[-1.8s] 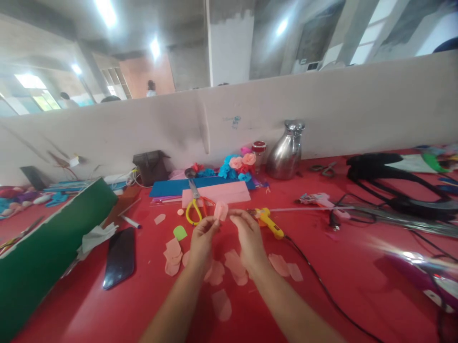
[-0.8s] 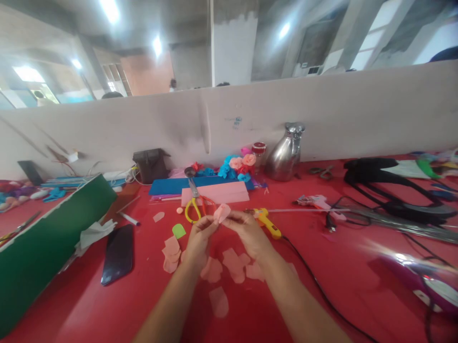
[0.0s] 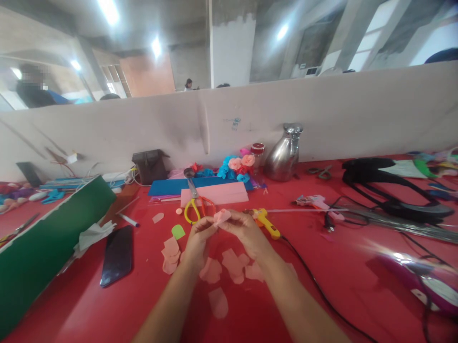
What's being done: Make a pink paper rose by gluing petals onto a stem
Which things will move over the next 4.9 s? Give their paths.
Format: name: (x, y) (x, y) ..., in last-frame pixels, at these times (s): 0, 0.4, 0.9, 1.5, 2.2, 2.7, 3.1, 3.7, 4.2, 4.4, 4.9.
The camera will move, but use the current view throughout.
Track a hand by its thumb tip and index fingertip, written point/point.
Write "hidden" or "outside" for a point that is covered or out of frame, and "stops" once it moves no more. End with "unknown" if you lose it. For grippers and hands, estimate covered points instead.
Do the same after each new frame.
right hand: (220, 222)/(218, 222) (220, 222)/(219, 222) (231, 212)/(226, 211) (220, 218)/(216, 214) (219, 218)/(219, 216) (219, 219)/(218, 216) (219, 218)/(219, 216) (225, 215)/(219, 217) (228, 214)/(226, 217) (228, 213)/(228, 214) (233, 209)/(230, 212)

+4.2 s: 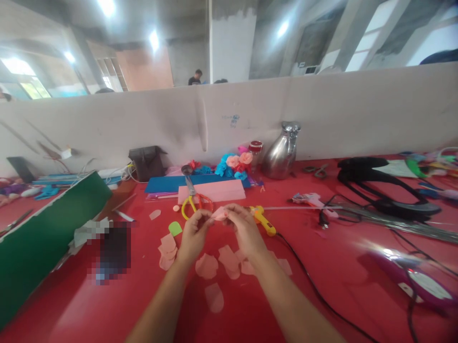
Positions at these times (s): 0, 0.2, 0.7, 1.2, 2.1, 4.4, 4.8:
pink paper rosebud on stem: (220, 213) (220, 213) (219, 212) (219, 205) (218, 206) (204, 201) (204, 203)
yellow hot glue gun: (261, 218) (261, 218) (261, 218) (261, 218) (261, 218) (260, 200) (249, 198)
left hand: (213, 219)/(214, 217) (214, 219)/(214, 218) (212, 219)/(212, 216) (212, 217)/(215, 213) (215, 219)/(212, 214) (205, 212)/(204, 207) (205, 213)/(203, 209)
right hand: (225, 210)/(223, 213) (225, 210)/(225, 211) (230, 206)/(227, 209) (218, 216)/(216, 214) (216, 214)/(215, 214) (256, 209)/(254, 207) (239, 205)/(242, 204)

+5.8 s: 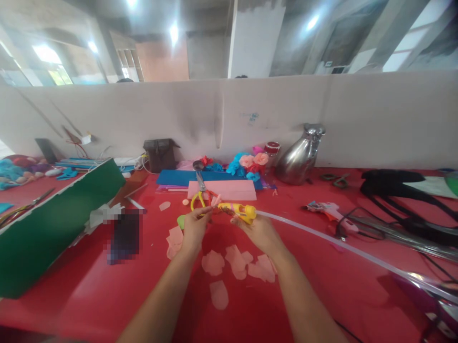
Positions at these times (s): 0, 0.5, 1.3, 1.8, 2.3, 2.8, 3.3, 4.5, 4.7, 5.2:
pink paper rosebud on stem: (216, 201) (217, 201) (216, 201) (216, 201) (216, 202) (222, 203) (229, 204) (225, 205) stops
yellow hot glue gun: (242, 212) (242, 211) (241, 211) (242, 211) (245, 210) (276, 216) (284, 223) stops
left hand: (214, 211)/(213, 207) (215, 211)/(213, 208) (214, 211)/(213, 208) (214, 211)/(213, 208) (213, 211)/(213, 208) (221, 214)/(219, 211) (226, 216)/(224, 212) (223, 213)/(223, 211) stops
right hand: (233, 218)/(234, 219) (233, 217)/(235, 217) (233, 217)/(237, 217) (233, 217)/(237, 218) (237, 215)/(242, 220) (272, 209)/(278, 213) (230, 210)/(225, 210) (225, 214)/(222, 217) (225, 215)/(222, 218) (229, 216)/(224, 217)

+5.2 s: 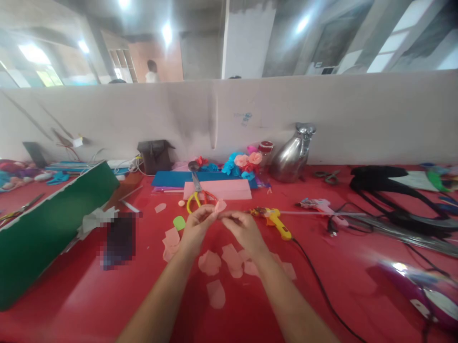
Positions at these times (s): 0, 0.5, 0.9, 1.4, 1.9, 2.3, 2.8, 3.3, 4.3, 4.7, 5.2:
pink paper rosebud on stem: (220, 207) (228, 216) (229, 216) (228, 215) (220, 206) (217, 203) (215, 204) (216, 205) (215, 204) (215, 206) (210, 209)
left hand: (216, 213)/(218, 211) (222, 219)/(225, 220) (221, 220)/(225, 222) (221, 220)/(224, 221) (216, 213)/(218, 211) (217, 213)/(219, 209) (213, 212)/(211, 207) (214, 214)/(213, 208) (216, 214)/(218, 212) (210, 210)/(209, 199) (209, 212)/(209, 198)
right hand: (223, 216)/(218, 217) (232, 210)/(228, 217) (232, 212)/(227, 211) (238, 208)/(234, 208) (231, 211)/(230, 216) (216, 218)/(212, 216) (215, 220)/(211, 220) (216, 220)/(211, 221) (215, 220)/(210, 219) (215, 221)/(210, 221) (213, 225)/(207, 223)

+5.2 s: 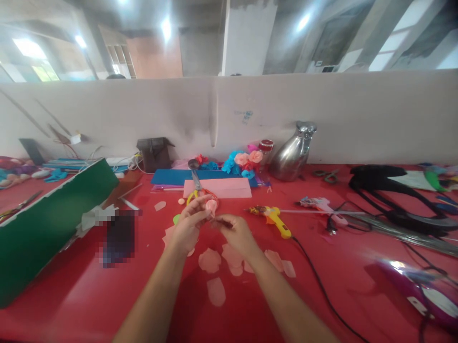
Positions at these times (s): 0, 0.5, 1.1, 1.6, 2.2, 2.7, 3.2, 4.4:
pink paper rosebud on stem: (211, 207) (212, 207) (214, 204) (217, 205) (213, 199) (198, 194) (219, 204) (212, 200)
yellow hot glue gun: (276, 219) (276, 219) (276, 219) (276, 219) (276, 219) (276, 219) hidden (250, 202)
left hand: (210, 210)/(210, 196) (205, 205)/(207, 198) (215, 215)/(215, 212) (218, 214)/(220, 215) (211, 207)/(212, 213) (199, 201)/(199, 203) (216, 213)/(216, 213) (210, 207)/(209, 208)
right hand: (214, 223)/(207, 221) (214, 221)/(210, 222) (215, 220)/(211, 222) (215, 219)/(209, 217) (220, 215)/(216, 213) (220, 217)/(216, 216) unknown

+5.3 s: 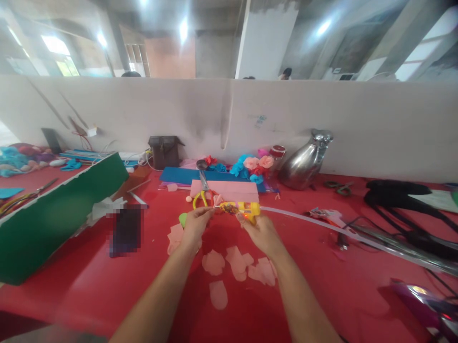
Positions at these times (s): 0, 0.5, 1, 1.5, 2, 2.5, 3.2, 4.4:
yellow hot glue gun: (245, 209) (244, 210) (244, 210) (244, 210) (245, 210) (245, 210) (243, 211) (279, 227)
right hand: (237, 213)/(245, 228) (237, 215)/(246, 227) (236, 215)/(241, 223) (236, 215)/(240, 222) (238, 215)/(242, 224) (238, 215)/(241, 222) (237, 216)/(240, 223) (235, 255)/(232, 250)

